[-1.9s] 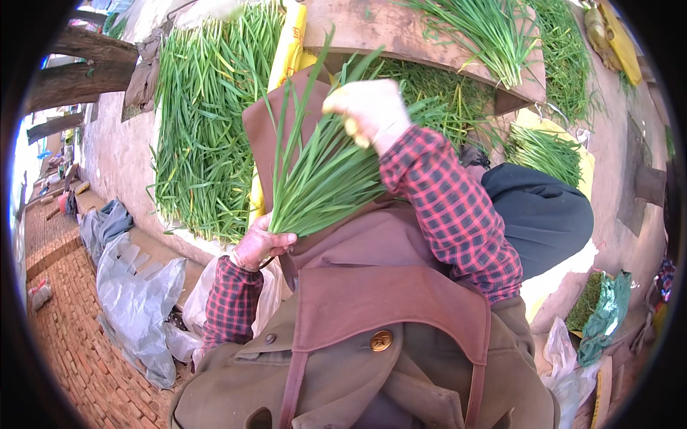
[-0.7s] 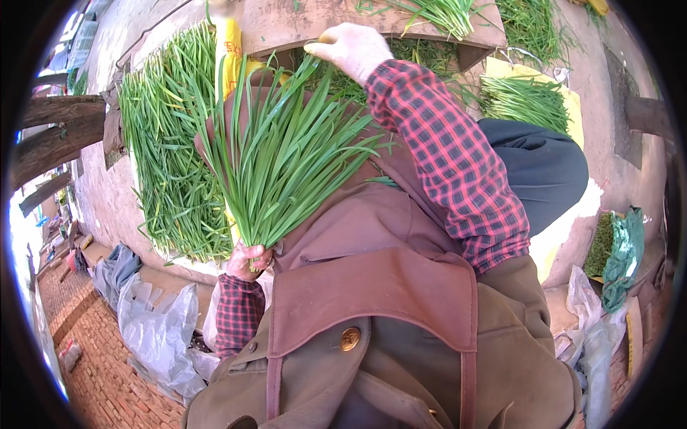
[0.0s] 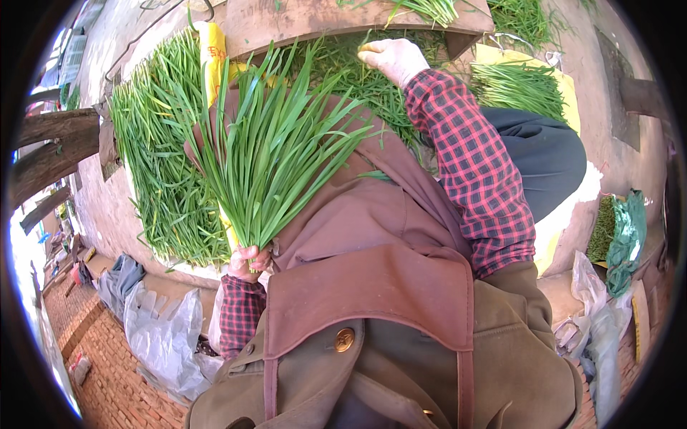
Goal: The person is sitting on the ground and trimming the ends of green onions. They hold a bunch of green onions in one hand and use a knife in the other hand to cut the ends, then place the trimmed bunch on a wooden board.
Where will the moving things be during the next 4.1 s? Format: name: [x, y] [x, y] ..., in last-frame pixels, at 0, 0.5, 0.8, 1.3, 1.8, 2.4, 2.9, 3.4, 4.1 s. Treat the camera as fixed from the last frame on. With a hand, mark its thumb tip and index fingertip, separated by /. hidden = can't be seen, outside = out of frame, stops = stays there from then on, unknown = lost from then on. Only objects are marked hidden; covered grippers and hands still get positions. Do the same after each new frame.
bunch of green onions: [268, 161] [265, 161] [270, 160] [260, 157] [234, 137] outside [591, 37] [535, 104] [528, 99]
left hand: [252, 247]/[263, 239] [253, 248]/[266, 234] [254, 248]/[267, 235] [256, 246]/[265, 236] [219, 237]/[235, 220] [323, 44]/[320, 47] [556, 71]/outside [353, 46]/[340, 29] [332, 65]/[327, 55]
right hand: [362, 60]/[362, 50] [337, 56]/[341, 57] [340, 72]/[368, 82] [311, 119]/[322, 136] [347, 102]/[362, 116] [347, 24]/[334, 16] [573, 23]/[560, 15] [529, 102]/[525, 108] [503, 101]/[505, 115]

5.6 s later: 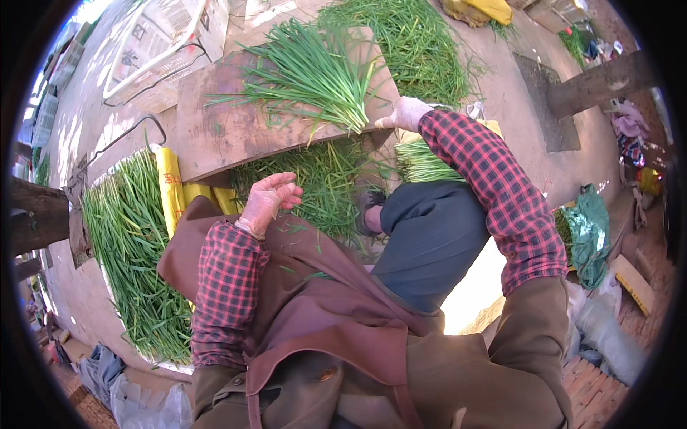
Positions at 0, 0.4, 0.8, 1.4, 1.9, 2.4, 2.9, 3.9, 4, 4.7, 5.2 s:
bunch of green onions: [313, 77] [313, 70] [281, 118] [273, 127] [294, 99] [267, 31] [257, 22] [238, 68] [220, 73] [202, 148] [196, 156]
left hand: [290, 186]/[292, 177] [287, 171]/[291, 167] [283, 158]/[301, 162] [295, 185]/[295, 166] [312, 209]/[310, 178] [279, 115]/[263, 64] [276, 24]/[247, 2] [228, 24]/[223, 27] [194, 28]/[193, 33] [150, 119]/[158, 121] [139, 130]/[146, 128]
right hand: [374, 125]/[397, 116] [346, 117]/[360, 111] [301, 189]/[315, 177] [335, 122]/[351, 114] [279, 142]/[278, 112] [254, 84]/[257, 64] [266, 50]/[266, 47] [341, 53]/[354, 43] [356, 79]/[369, 72] [281, 149]/[277, 139] [286, 158]/[276, 150]

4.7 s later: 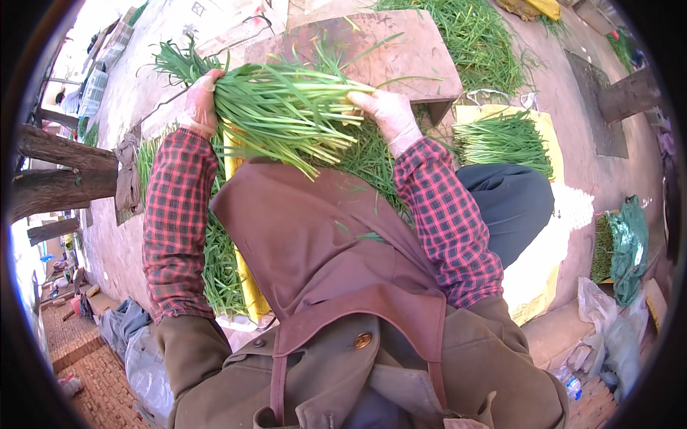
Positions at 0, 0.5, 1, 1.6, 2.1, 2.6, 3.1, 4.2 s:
bunch of green onions: [268, 105] [262, 112] [265, 118] [249, 109] [256, 110] [246, 109] [247, 112] [257, 111]
left hand: [221, 71]/[228, 73] [209, 79]/[216, 79] [213, 72]/[220, 73] [195, 80]/[200, 82] [207, 77]/[213, 78] [191, 80]/[196, 81] [191, 84]/[197, 84] [208, 76]/[211, 77]
right hand: [350, 100]/[345, 93] [354, 109]/[344, 104] [339, 110]/[334, 110] [356, 124]/[359, 119] [321, 115]/[326, 121] [376, 125]/[387, 129] [395, 125]/[398, 126] [401, 118]/[403, 111]

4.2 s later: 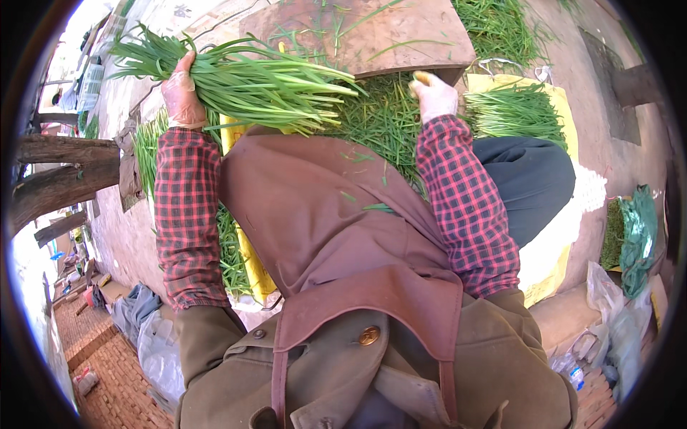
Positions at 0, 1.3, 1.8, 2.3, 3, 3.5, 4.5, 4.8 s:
left hand: [193, 53]/[197, 53] [177, 70]/[185, 66] [190, 71]/[200, 67] [184, 72]/[191, 70] [195, 69]/[203, 67] [184, 76]/[191, 72] [190, 87]/[198, 84] [193, 86]/[199, 84]
right hand: [407, 84]/[409, 76] [334, 92]/[343, 97] [336, 85]/[333, 85] [330, 92]/[331, 87] [308, 104]/[309, 89] [399, 95]/[403, 93] [378, 79]/[374, 87] [311, 107]/[325, 111]

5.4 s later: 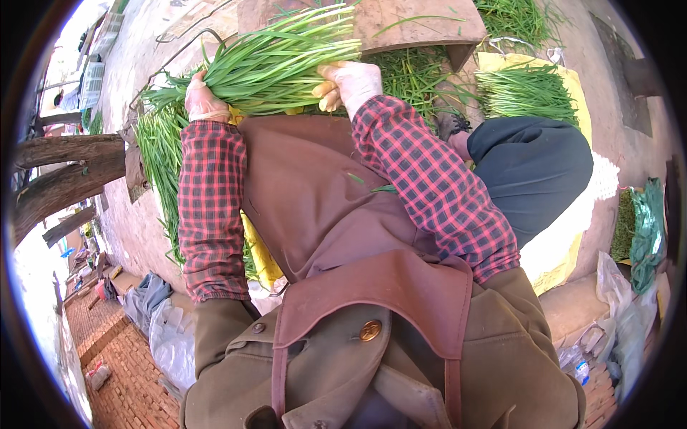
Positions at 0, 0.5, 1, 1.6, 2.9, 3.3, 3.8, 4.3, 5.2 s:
bunch of green onions: [268, 66] [248, 68] [263, 66] [252, 70] [243, 79] [253, 80] [255, 81] [242, 82] [248, 79]
left hand: [202, 71]/[209, 67] [183, 79]/[191, 75] [195, 72]/[203, 69] [185, 76]/[192, 74] [174, 80]/[184, 74] [187, 74]/[198, 68] [189, 69]/[198, 65] [176, 71]/[183, 68] [184, 82]/[197, 71]
right hand: [324, 68]/[321, 70] [393, 72]/[392, 81] [318, 72]/[326, 77] [366, 61]/[370, 69] [345, 55]/[347, 47] [308, 59]/[323, 55] [311, 65]/[316, 60] [393, 82]/[400, 87] [304, 104]/[304, 90]

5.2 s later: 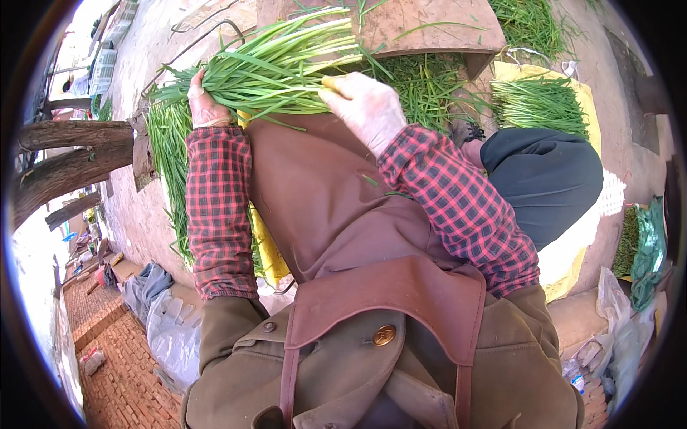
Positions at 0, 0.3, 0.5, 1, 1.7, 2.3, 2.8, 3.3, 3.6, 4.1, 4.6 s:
bunch of green onions: [266, 73] [268, 75] [265, 74] [254, 72] [264, 79] [250, 71] [263, 71] [254, 67] [244, 69] [253, 68] [254, 67]
left hand: [201, 71]/[215, 61] [205, 65]/[218, 59] [202, 66]/[214, 61] [190, 72]/[199, 68] [202, 65]/[210, 61] [190, 79]/[203, 72] [197, 80]/[213, 72] [193, 83]/[207, 75] [187, 90]/[202, 81] [198, 87]/[212, 79] [194, 83]/[209, 73]
right hand: [326, 102]/[327, 87] [308, 89]/[316, 94] [325, 80]/[320, 87] [395, 84]/[390, 79] [322, 78]/[330, 71] [413, 79]/[418, 92] [336, 79]/[330, 69] [349, 79]/[347, 79] [403, 84]/[400, 68] [375, 87]/[368, 85] [341, 87]/[341, 67]

